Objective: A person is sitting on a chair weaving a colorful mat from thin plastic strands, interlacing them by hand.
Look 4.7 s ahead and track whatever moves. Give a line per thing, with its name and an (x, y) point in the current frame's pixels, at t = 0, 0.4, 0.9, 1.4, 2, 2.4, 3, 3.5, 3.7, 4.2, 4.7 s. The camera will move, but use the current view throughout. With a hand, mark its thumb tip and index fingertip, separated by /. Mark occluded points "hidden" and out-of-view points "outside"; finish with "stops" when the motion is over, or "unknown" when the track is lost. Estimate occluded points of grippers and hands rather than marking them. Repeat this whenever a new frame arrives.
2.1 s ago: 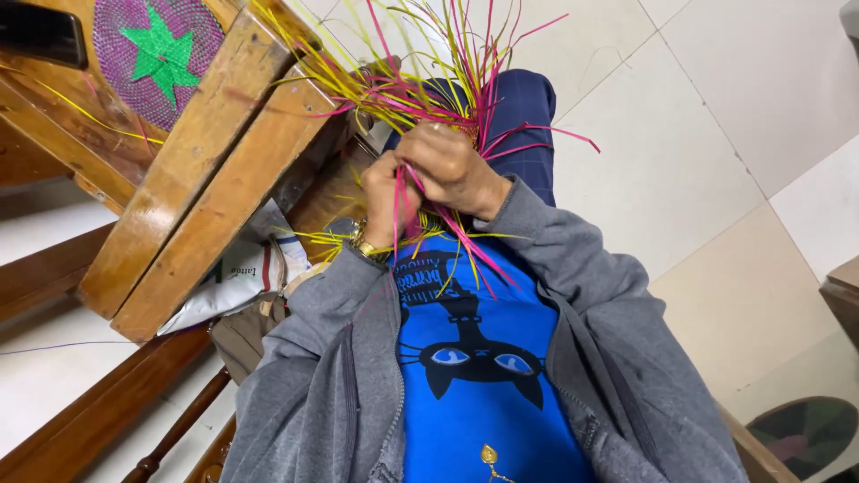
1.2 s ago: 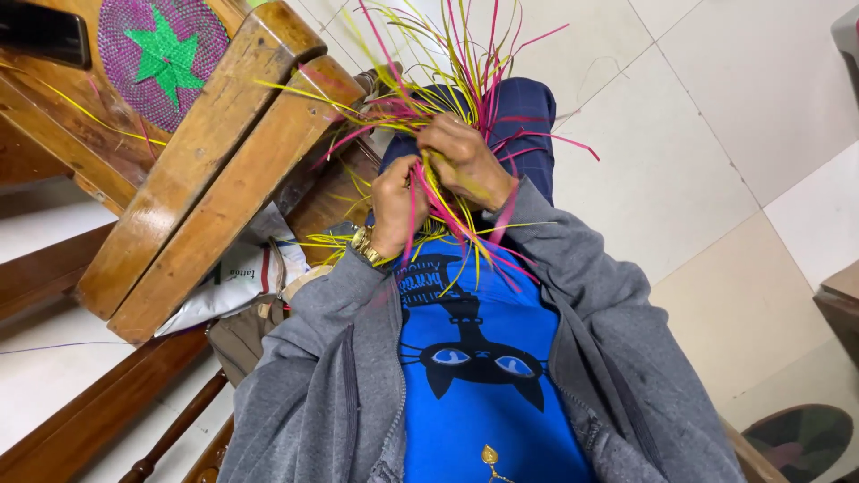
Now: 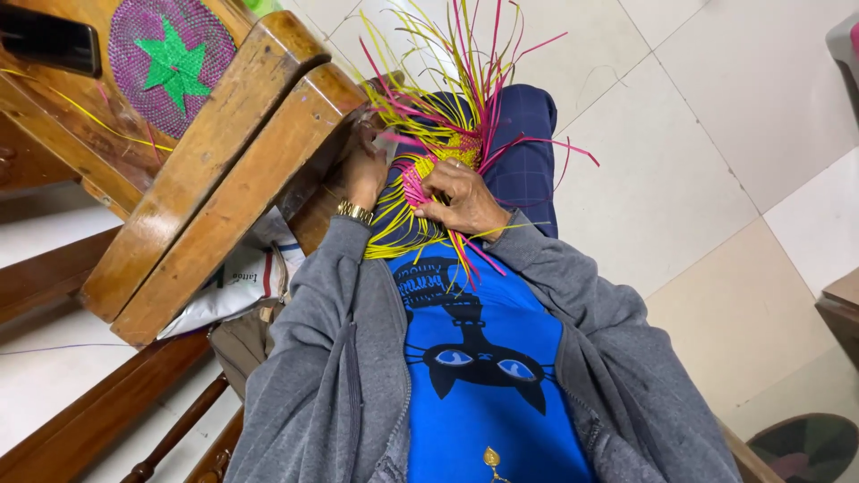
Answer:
pink and yellow woven mat with loose strands: (438, 164) (437, 161) (429, 154) (424, 151) (420, 148) (425, 147) (429, 151) (420, 149) (422, 151) (444, 174) (474, 185)
left hand: (383, 146)/(377, 149) (383, 175)/(366, 166) (426, 172)/(422, 158) (421, 166)/(416, 152) (420, 164)/(414, 151) (419, 164)/(414, 152) (418, 163)/(415, 150) (443, 202)/(443, 179) (441, 203)/(441, 180) (459, 225)/(461, 203) (482, 229)/(479, 212)
right hand: (412, 210)/(428, 197) (410, 209)/(425, 194) (438, 160)/(438, 155) (440, 147)/(432, 139) (438, 128)/(417, 111) (436, 123)/(438, 103) (437, 165)/(459, 157) (436, 165)/(428, 157) (447, 170)/(436, 165) (679, 281)/(684, 272) outside

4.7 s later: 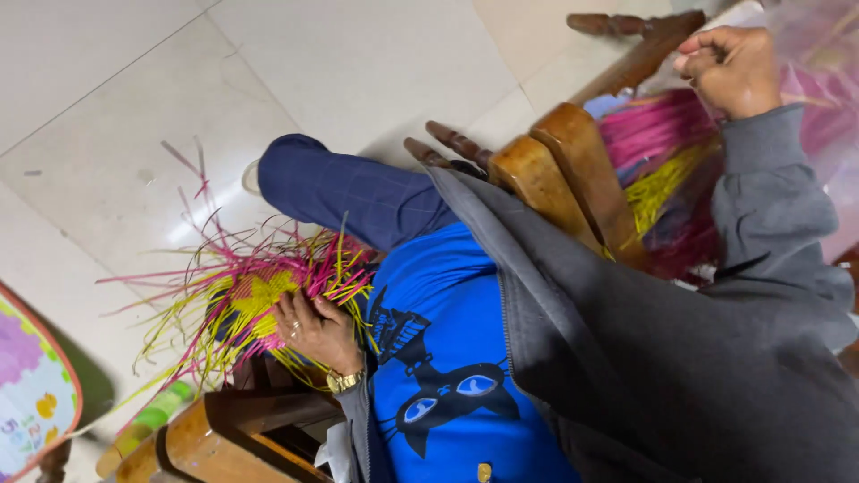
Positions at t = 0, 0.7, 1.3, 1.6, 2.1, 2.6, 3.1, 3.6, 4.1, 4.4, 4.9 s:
pink and yellow woven mat with loose strands: (268, 295) (237, 306) (230, 313) (228, 315) (228, 328) (190, 382) (191, 366) stops
single long pink plastic strand: hidden hidden hidden (669, 98) (324, 100) (173, 260) (234, 286) (219, 274) outside outside (182, 346)
left hand: (313, 296)/(299, 292) (289, 302)/(276, 294) (283, 309)/(265, 299) (285, 312)/(264, 303) (286, 329)/(266, 316) (243, 379)/(217, 382) (277, 361)/(286, 353) (263, 427)/(272, 429) (166, 399)/(166, 394) (153, 431)/(161, 415) (184, 463)/(193, 449)
right hand: (678, 60)/(681, 52) (643, 147)/(650, 144) (661, 131)/(653, 129) (673, 114)/(670, 106) (331, 101)/(332, 100) (222, 376)/(231, 369) (235, 308)/(232, 304) (173, 93)/(178, 102) (197, 334)/(210, 344) (202, 356)/(215, 359) (200, 272)/(202, 280)

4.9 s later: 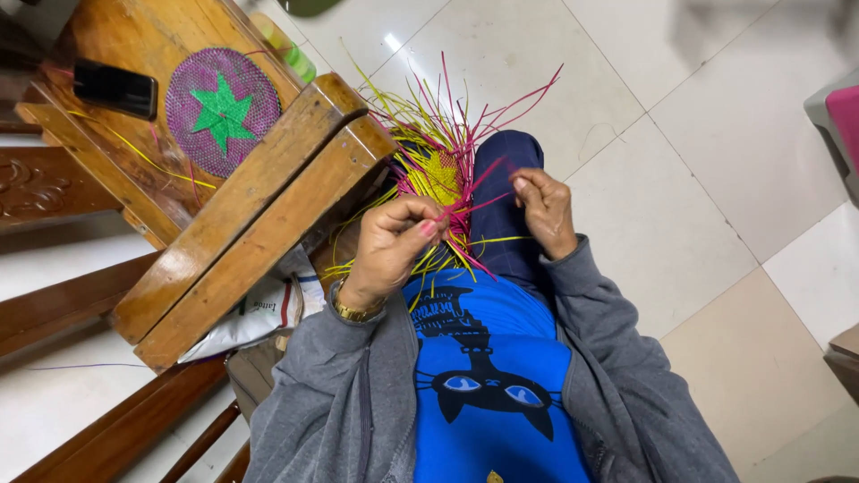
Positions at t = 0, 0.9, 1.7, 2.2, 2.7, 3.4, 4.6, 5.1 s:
pink and yellow woven mat with loose strands: (434, 181) (434, 181) (452, 185) (454, 197) (461, 201) (516, 213) (491, 172) (456, 208)
single long pink plastic strand: (486, 188) (434, 195) (455, 161) (464, 166) hidden hidden hidden hidden
left hand: (436, 225)/(437, 225) (403, 216)/(406, 212) (424, 181)/(419, 181) (425, 182)/(423, 182) (439, 186)/(440, 193) (472, 194)/(474, 200) (454, 163)/(459, 171) (434, 199)/(435, 206)
right hand: (518, 180)/(509, 180) (461, 186)/(466, 189) (427, 223)/(434, 223) (440, 244)/(476, 174) (453, 255)/(481, 181) (535, 291)/(518, 254) (467, 174)/(483, 144) (454, 230)/(461, 211)

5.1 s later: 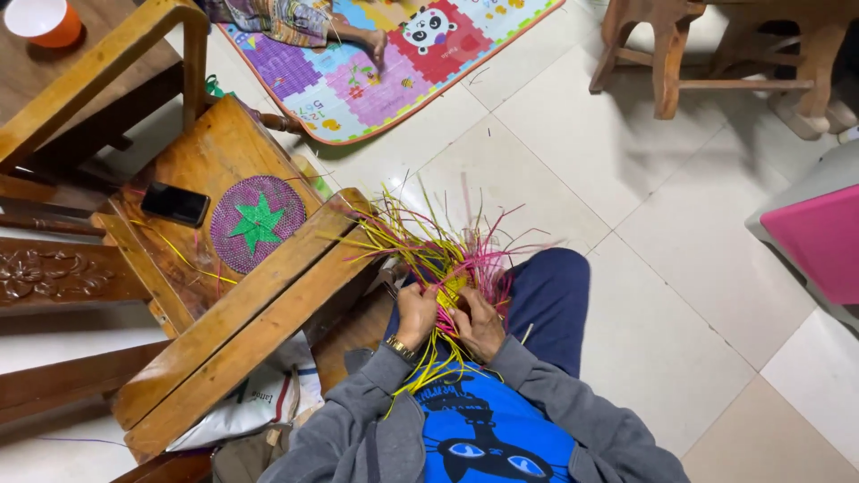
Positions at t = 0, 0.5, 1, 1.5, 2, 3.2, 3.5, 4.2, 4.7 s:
pink and yellow woven mat with loose strands: (452, 293) (455, 288) (470, 289) stops
left hand: (433, 287)/(434, 294) (444, 289)/(444, 294) (449, 287)/(448, 300) (445, 287)/(449, 293) (451, 280)/(452, 288) (445, 283)/(450, 292) (446, 284)/(451, 291) (454, 284)/(452, 288) (452, 278)/(450, 286)
right hand: (451, 308)/(457, 292) (452, 299)/(454, 293) (463, 297)/(466, 295) (461, 288)/(465, 291) (457, 294)/(460, 293) (453, 300)/(460, 301) (452, 289)/(459, 287) (457, 291)/(439, 292) (461, 296)/(460, 295)

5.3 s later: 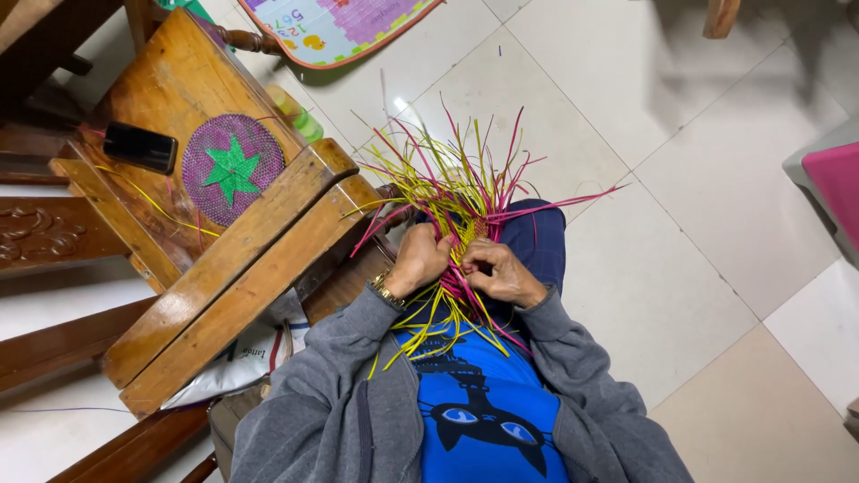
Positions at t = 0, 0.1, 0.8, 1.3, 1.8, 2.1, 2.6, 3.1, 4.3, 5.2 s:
left hand: (450, 238)/(440, 249) (447, 240)/(436, 251) (441, 236)/(439, 243) (449, 233)/(442, 243) (446, 235)/(448, 249) (446, 233)/(450, 248) (453, 235)/(450, 245) (442, 230)/(448, 220) (452, 237)/(451, 243) (453, 244)/(455, 239)
right hand: (461, 277)/(468, 275) (465, 281)/(475, 275) (531, 274)/(545, 266) (486, 232)/(483, 216) (460, 251)/(458, 246) (443, 265)/(450, 249) (467, 244)/(471, 245) (463, 243)/(463, 246) (462, 246)/(463, 246) (454, 254)/(461, 250)

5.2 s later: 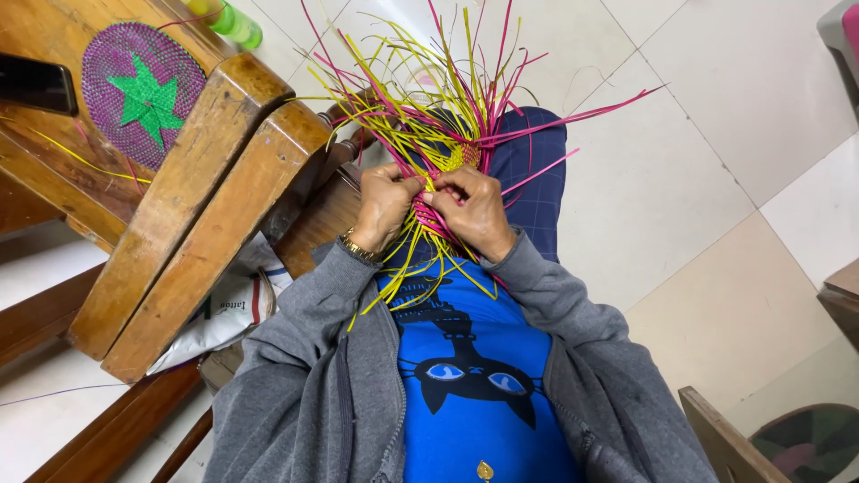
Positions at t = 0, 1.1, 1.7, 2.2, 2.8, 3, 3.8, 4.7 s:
left hand: (426, 178)/(428, 170) (433, 170)/(436, 169) (427, 172)/(434, 172) (419, 187)/(421, 190) (424, 179)/(430, 180) (425, 175)/(433, 178) (429, 172)/(435, 170) (431, 180)/(438, 180)
right hand: (428, 193)/(435, 187) (439, 176)/(436, 183) (437, 177)/(434, 184) (431, 180)/(420, 161) (433, 202)/(432, 203) (438, 200)/(444, 194) (441, 196)/(439, 197) (447, 203)/(446, 206)

